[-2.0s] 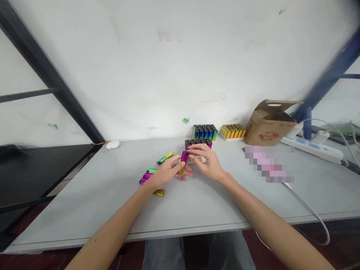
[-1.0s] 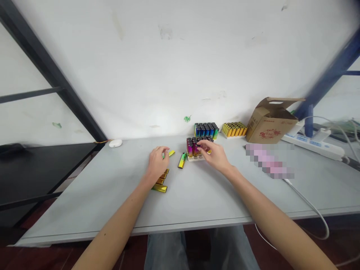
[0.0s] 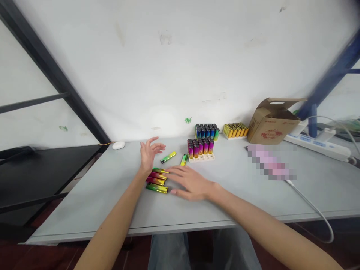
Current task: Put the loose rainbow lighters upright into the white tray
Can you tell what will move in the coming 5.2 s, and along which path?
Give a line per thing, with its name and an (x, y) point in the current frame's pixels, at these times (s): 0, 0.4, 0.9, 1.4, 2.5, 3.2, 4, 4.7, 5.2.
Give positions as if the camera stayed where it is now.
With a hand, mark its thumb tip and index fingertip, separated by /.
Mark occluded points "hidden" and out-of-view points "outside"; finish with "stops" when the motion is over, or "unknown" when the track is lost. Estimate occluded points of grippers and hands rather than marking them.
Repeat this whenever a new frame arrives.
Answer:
pink-gold gradient lighter: (157, 176) (164, 171) (172, 168) (177, 168) (177, 143) (180, 152) (183, 154) (185, 153) (193, 150)
pink-gold gradient lighter: (156, 181) (164, 175) (170, 174) (177, 172) (186, 169) stops
green-yellow gradient lighter: (157, 188) (167, 182) (170, 180) (175, 181) stops
left hand: (141, 141)/(159, 139) (144, 141)/(162, 141) (170, 155)/(174, 155) (170, 155)/(173, 155) (178, 140)/(184, 142) (178, 144)/(183, 155) (184, 149)/(185, 155) (182, 145)/(187, 151) (197, 152)/(198, 151)
right hand: (174, 192)/(164, 176) (176, 187)/(167, 179) (179, 173)/(175, 168) (181, 174)/(178, 169) (208, 141)/(203, 135) (233, 133)/(215, 129) (233, 132)/(216, 131) (232, 130)/(215, 131) (199, 149)/(197, 145)

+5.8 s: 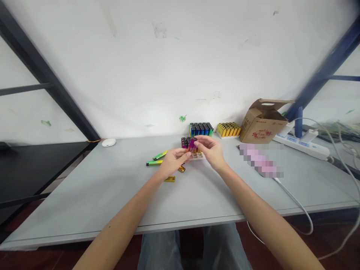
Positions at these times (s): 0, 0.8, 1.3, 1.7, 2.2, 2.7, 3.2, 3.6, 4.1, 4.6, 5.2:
pink-gold gradient lighter: (191, 145) (200, 148) hidden hidden hidden hidden hidden hidden hidden hidden hidden
pink-gold gradient lighter: (181, 169) (181, 169) (181, 169) (178, 165) (174, 155) (167, 150) (169, 153) (170, 153) (168, 153) (171, 153) (178, 152)
left hand: (191, 152)/(192, 153) (167, 148)/(169, 149) (172, 162)/(170, 159) (175, 166)/(174, 162) (182, 155)/(178, 153) (165, 138)/(175, 144) (170, 143)/(172, 155) (172, 145)/(173, 153) (172, 147)/(173, 152) (174, 147)/(176, 153) (184, 149)/(185, 154)
right hand: (195, 143)/(195, 139) (199, 145)/(196, 146) (213, 144)/(208, 137) (205, 148)/(205, 136) (206, 147)/(205, 136) (206, 147)/(205, 136) (206, 147)/(205, 136) (205, 148)/(205, 136) (205, 147)/(205, 136) (205, 147)/(205, 136) (208, 144)/(208, 135)

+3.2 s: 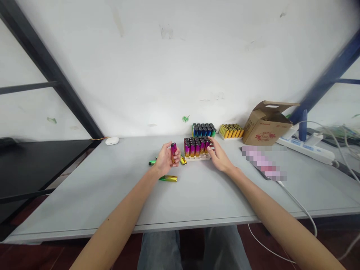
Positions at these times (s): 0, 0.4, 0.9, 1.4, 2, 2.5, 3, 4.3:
pink-gold gradient lighter: (174, 152) (175, 153) (173, 152) (176, 153) (183, 152) (192, 157) (204, 147) (208, 148)
left hand: (173, 143)/(175, 155) (175, 145)/(176, 153) (175, 147)/(176, 152) (177, 147)/(178, 153) (187, 150)/(187, 154) (198, 161)/(198, 163) (191, 156)/(190, 152) (153, 139)/(159, 146)
right hand: (208, 148)/(207, 137) (207, 149)/(207, 137) (207, 148)/(208, 137) (207, 148)/(208, 137) (211, 145)/(211, 135) (198, 156)/(193, 150) (207, 145)/(207, 141) (207, 149)/(204, 143)

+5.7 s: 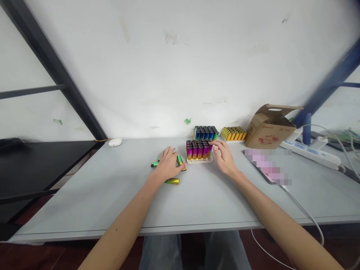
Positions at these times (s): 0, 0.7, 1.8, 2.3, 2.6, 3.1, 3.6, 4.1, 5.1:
green-yellow gradient lighter: (181, 161) (176, 148) (181, 158) (182, 159) (180, 158) (181, 158) (180, 157) (184, 154) (196, 162)
left hand: (185, 164)/(178, 159) (182, 150)/(181, 149) (180, 148)/(183, 161) (183, 151)/(183, 160) (180, 151)/(181, 157) (180, 152)/(182, 157) (181, 149)/(183, 157) (187, 149)/(187, 154) (201, 167)/(202, 171)
right hand: (215, 147)/(209, 145) (215, 147)/(211, 143) (210, 156)/(209, 148) (209, 160)/(207, 152) (208, 159)/(207, 153) (209, 159)/(207, 152) (209, 159)/(208, 152) (213, 152)/(212, 146) (202, 160)/(199, 155)

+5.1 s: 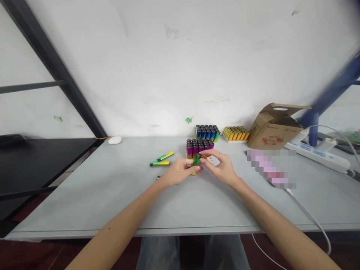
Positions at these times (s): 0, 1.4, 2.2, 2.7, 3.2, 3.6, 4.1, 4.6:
green-yellow gradient lighter: (196, 163) (212, 151) stops
left hand: (201, 168)/(202, 172) (166, 165)/(171, 157) (168, 160)/(165, 160) (175, 152)/(172, 150) (171, 139)/(172, 144) (172, 139)/(183, 148) (177, 142)/(183, 155) (174, 140)/(181, 154)
right hand: (202, 161)/(200, 155) (215, 151)/(213, 147) (210, 155)/(212, 141) (209, 156)/(212, 142) (209, 155)/(212, 142) (210, 155)/(213, 141) (206, 163)/(208, 153) (206, 163)/(209, 154)

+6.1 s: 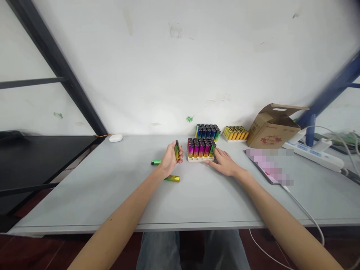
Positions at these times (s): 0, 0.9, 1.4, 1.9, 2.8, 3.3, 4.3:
green-yellow gradient lighter: (177, 151) (176, 152) (180, 154) (186, 153) (196, 160) (206, 150) (197, 151)
green-yellow gradient lighter: (157, 163) (157, 163) (157, 163) (157, 163) (157, 163) (157, 163) (169, 161)
left hand: (177, 141)/(180, 150) (178, 148)/(179, 152) (181, 145)/(182, 152) (191, 150)/(191, 155) (202, 167)/(203, 167) (192, 159)/(193, 153) (168, 157)/(169, 157)

